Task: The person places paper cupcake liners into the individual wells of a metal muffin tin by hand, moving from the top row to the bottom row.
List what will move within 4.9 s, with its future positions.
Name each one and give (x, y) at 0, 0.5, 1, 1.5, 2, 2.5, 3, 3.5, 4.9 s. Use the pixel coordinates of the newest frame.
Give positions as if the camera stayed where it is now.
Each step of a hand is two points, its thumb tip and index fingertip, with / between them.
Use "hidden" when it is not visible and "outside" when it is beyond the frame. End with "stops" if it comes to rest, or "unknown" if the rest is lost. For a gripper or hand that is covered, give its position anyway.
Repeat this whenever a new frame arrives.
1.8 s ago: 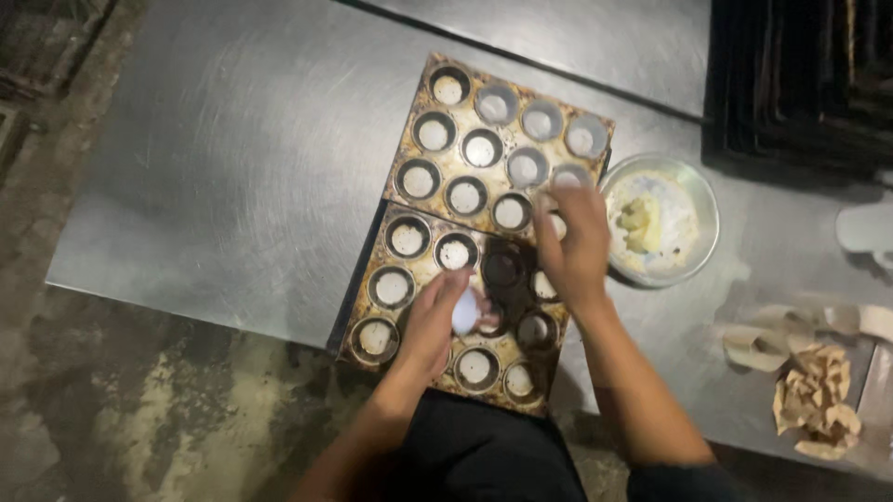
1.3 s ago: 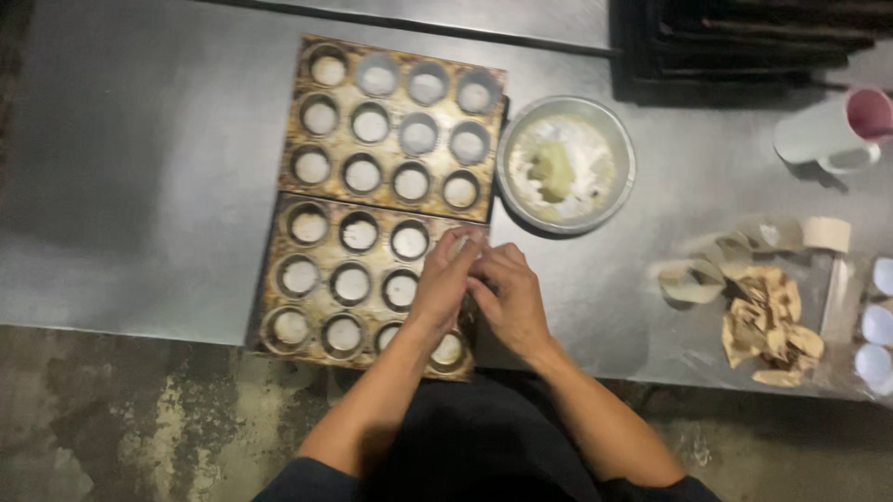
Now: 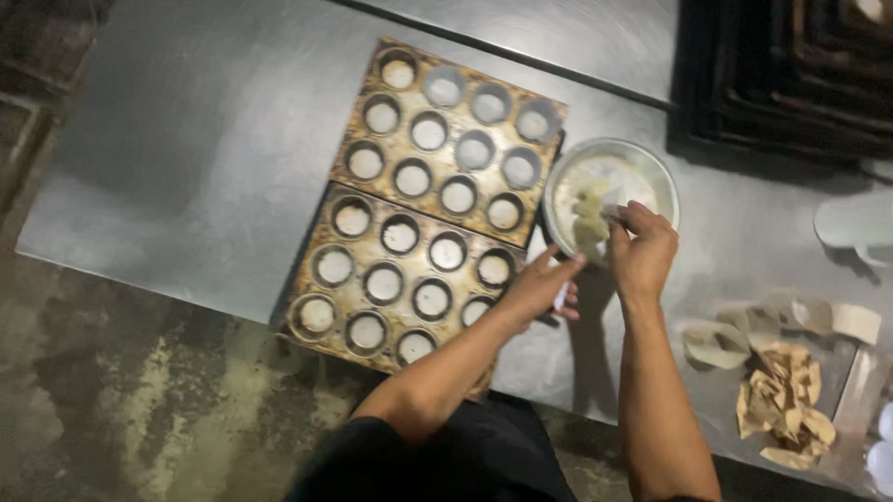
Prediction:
stack of white paper cupcake liners: (561, 293) (417, 379) (393, 352) (460, 261) (562, 293) (584, 270) (489, 346) (420, 362) (568, 290)
white paper cupcake liner: (614, 213) (385, 133) (401, 139) (412, 84) stops
white paper cupcake liner: hidden hidden hidden hidden (580, 301) (673, 179) (475, 163) (440, 169) (461, 142)
left hand: (582, 261)/(565, 248) (429, 380)/(436, 356) (401, 349)/(411, 329) (443, 245)/(463, 246) (575, 251)/(578, 272) (604, 238)/(595, 227) (508, 315)/(512, 303) (431, 335)/(442, 322) (582, 249)/(582, 264)
right hand: (611, 221)/(618, 207) (393, 151)/(382, 147) (406, 160)/(398, 156) (441, 313)/(440, 279) (561, 316)/(575, 313) (668, 192)/(670, 182) (485, 186)/(474, 181) (449, 190)/(443, 195) (614, 295)/(611, 292)

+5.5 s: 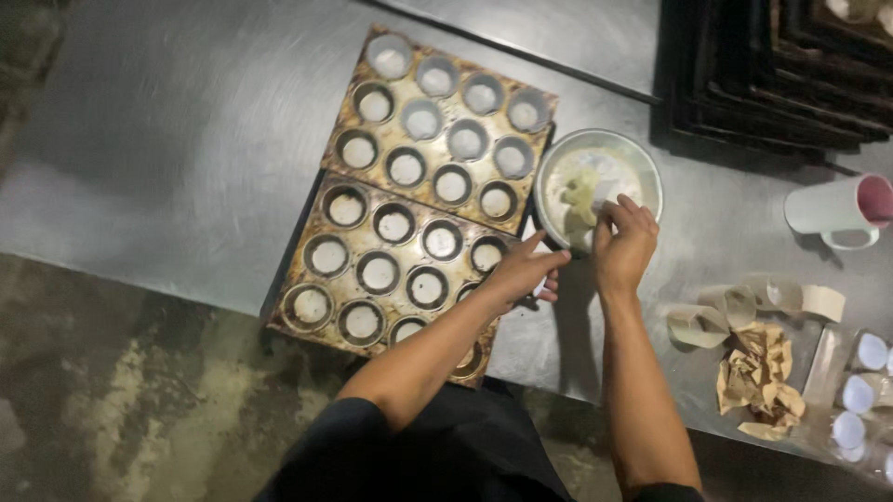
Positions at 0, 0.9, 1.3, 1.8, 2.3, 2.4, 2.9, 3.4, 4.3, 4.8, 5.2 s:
stack of white paper cupcake liners: (540, 283) (465, 307) (519, 266) (531, 268) (550, 273) (532, 287) (423, 327) (447, 275) (527, 258) (536, 279) (405, 336)
white paper cupcake liner: (608, 199) (496, 201) stops
white paper cupcake liner: hidden hidden hidden (575, 257) (614, 192) (583, 185) (438, 186) (463, 178) stops
white paper cupcake liner: hidden hidden hidden hidden hidden hidden hidden hidden (645, 211) (593, 197) (415, 176)
left hand: (565, 259)/(546, 234) (483, 272)/(490, 271) (527, 234)/(537, 247) (540, 227)/(545, 243) (578, 247)/(566, 231) (561, 262)/(539, 237) (443, 305)/(448, 279) (445, 237)/(467, 239) (537, 217)/(536, 229) (559, 253)/(536, 235) (423, 302)/(430, 288)
right hand: (600, 219)/(600, 209) (507, 228)/(499, 210) (515, 294)/(517, 283) (590, 267)/(583, 266) (608, 206)/(606, 196) (586, 215)/(580, 203) (455, 208)/(439, 197) (481, 248)/(494, 257) (639, 216)/(647, 214) (589, 210)/(587, 202) (431, 198)/(417, 190)

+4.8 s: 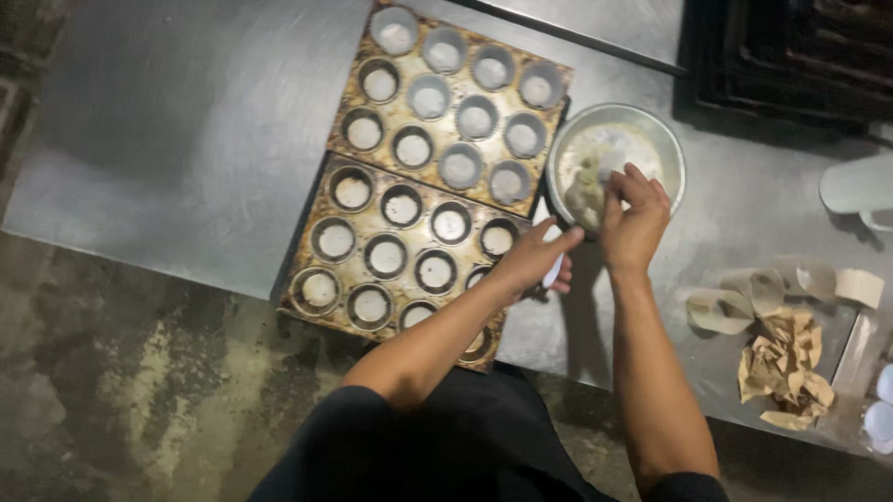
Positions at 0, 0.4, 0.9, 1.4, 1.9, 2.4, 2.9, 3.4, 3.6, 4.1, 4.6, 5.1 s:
stack of white paper cupcake liners: (553, 266) (415, 332) (387, 308) (471, 261) (527, 254) (563, 257) (425, 327) (395, 335) (405, 290) (524, 267) (548, 245) (578, 256)
white paper cupcake liner: (613, 174) (418, 162) (402, 171) (419, 164) stops
white paper cupcake liner: hidden hidden hidden hidden (567, 248) (642, 185) (391, 115) (387, 125) (402, 83) stops
white paper cupcake liner: hidden hidden hidden hidden hidden hidden hidden hidden hidden hidden (652, 208) (649, 177)
left hand: (577, 237)/(552, 219) (431, 296)/(440, 280) (390, 271)/(410, 264) (472, 229)/(488, 235) (538, 214)/(544, 230) (590, 219)/(579, 210) (435, 293)/(447, 282) (403, 299)/(416, 291) (396, 254)/(421, 250) (534, 235)/(540, 250) (552, 202)/(558, 213) (595, 216)/(591, 211)
right hand: (609, 189)/(606, 180) (436, 185)/(421, 177) (417, 194)/(408, 188) (462, 287)/(462, 278) (584, 266)/(580, 259) (632, 192)/(635, 185) (417, 133)/(403, 131) (397, 139)/(391, 142) (436, 154)/(444, 158) (518, 293)/(519, 284) (652, 215)/(646, 206) (635, 181)/(635, 171)

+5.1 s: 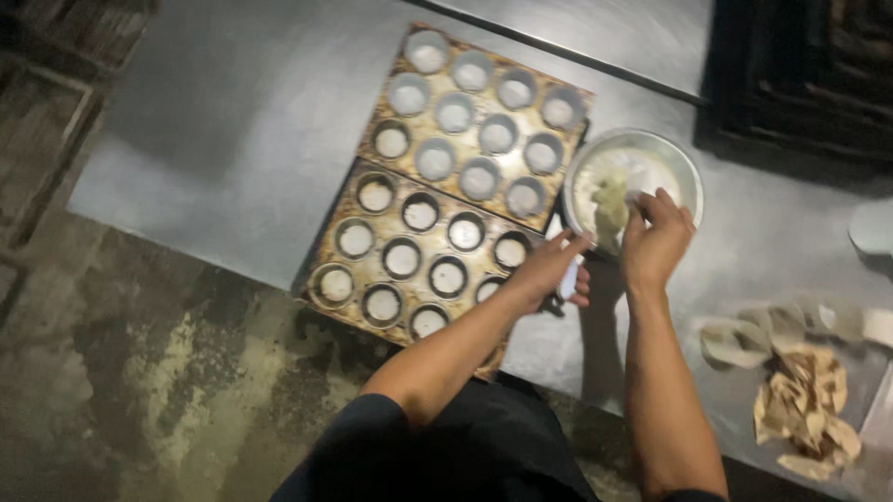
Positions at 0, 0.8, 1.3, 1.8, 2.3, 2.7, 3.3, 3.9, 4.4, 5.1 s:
stack of white paper cupcake liners: (569, 278) (365, 379) (420, 315) (521, 318) (591, 319) (605, 281) (483, 369) (453, 358) (511, 337) (601, 315)
white paper cupcake liner: (638, 198) (393, 200) (393, 148) stops
white paper cupcake liner: hidden hidden hidden hidden hidden (692, 178) (523, 263) (514, 270) (524, 261) (524, 261)
left hand: (585, 237)/(586, 234) (368, 337)/(390, 319) (390, 270)/(442, 274) (521, 300)/(528, 295) (590, 287)/(597, 301) (621, 241)/(615, 241) (512, 342)/(517, 327) (471, 327)/(481, 319) (524, 294)/(534, 296) (611, 276)/(613, 294)
right hand: (629, 203)/(630, 194) (404, 220)/(389, 214) (421, 344)/(426, 314) (513, 358)/(514, 346) (603, 345)/(612, 333) (699, 190)/(701, 187) (536, 289)/(524, 275) (510, 310)/(504, 281) (512, 365)/(525, 331) (623, 342)/(630, 338)

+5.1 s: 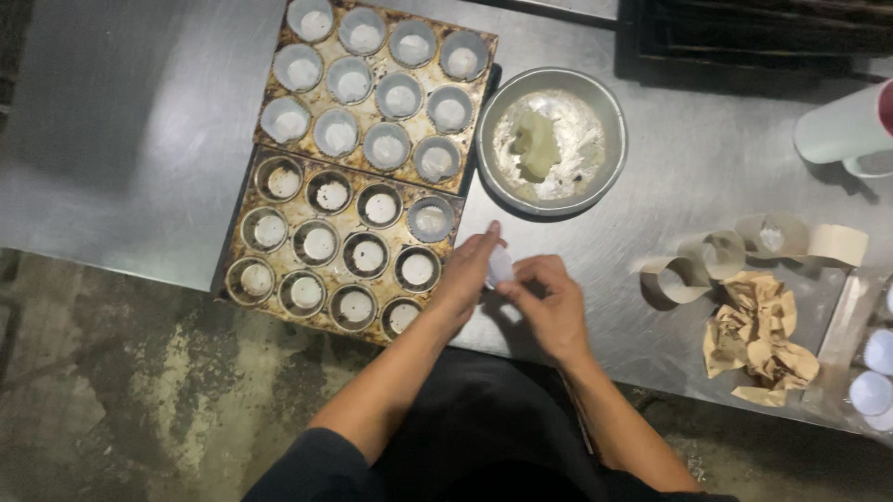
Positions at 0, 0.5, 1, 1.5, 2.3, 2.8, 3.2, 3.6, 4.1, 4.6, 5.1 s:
stack of white paper cupcake liners: (493, 266) (498, 241) (371, 355) (321, 363) (432, 266) (477, 248) (480, 267) (307, 342) (294, 324) (365, 273) (459, 253)
white paper cupcake liner: (501, 266) (557, 126) (366, 218) (363, 239) (376, 216) stops
white paper cupcake liner: hidden hidden hidden hidden hidden (581, 128) (531, 169) (316, 201) (328, 206) (333, 200) (333, 200)
left hand: (493, 227)/(506, 244) (509, 198)/(492, 189) (385, 337)/(400, 317) (331, 341)/(352, 321) (426, 226)/(446, 248) (475, 203)/(487, 208) (486, 225)/(494, 224) (302, 306)/(330, 305) (275, 287)/(317, 289) (352, 238)/(384, 250) (451, 208)/(471, 221)
right hand: (504, 288)/(511, 284) (556, 141)/(559, 126) (389, 245)/(367, 233) (380, 266)/(365, 251) (417, 293)/(426, 287) (575, 154)/(583, 146) (524, 189)/(518, 172) (325, 226)/(309, 216) (334, 237)/(320, 216) (343, 307)/(343, 297) (555, 225)/(546, 218)

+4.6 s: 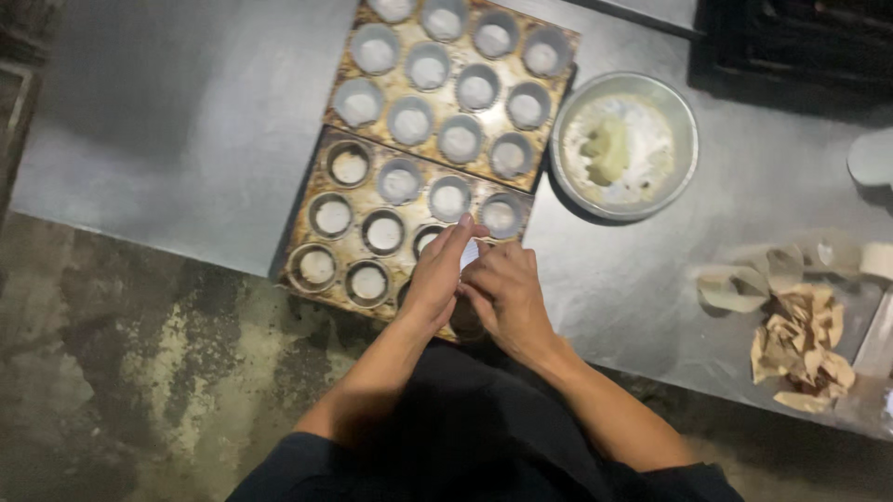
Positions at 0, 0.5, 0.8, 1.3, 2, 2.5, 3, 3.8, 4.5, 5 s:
stack of white paper cupcake liners: (469, 257) (555, 241) (602, 230) (506, 316) (407, 348) (469, 269) (599, 252) (616, 239) (478, 381) (504, 334)
white paper cupcake liner: hidden (639, 202) (697, 121) (503, 158) (386, 197) (390, 176) stops
white paper cupcake liner: hidden hidden hidden hidden hidden hidden hidden (694, 147) (542, 289) (560, 263)
left hand: (461, 221)/(486, 235) (555, 196)/(566, 210) (617, 184)/(616, 188) (521, 274)/(522, 272) (402, 306)/(423, 297) (462, 239)/(481, 242) (611, 215)/(607, 226) (610, 196)/(631, 218) (492, 347)/(507, 340) (502, 296)/(526, 296)
right hand: (459, 290)/(462, 280) (670, 218)/(659, 211) (690, 136)/(695, 128) (518, 198)/(501, 187) (400, 213)/(396, 212) (458, 318)/(458, 295) (598, 269)/(603, 262) (676, 166)/(675, 153) (544, 324)/(534, 302) (563, 297)/(568, 287)

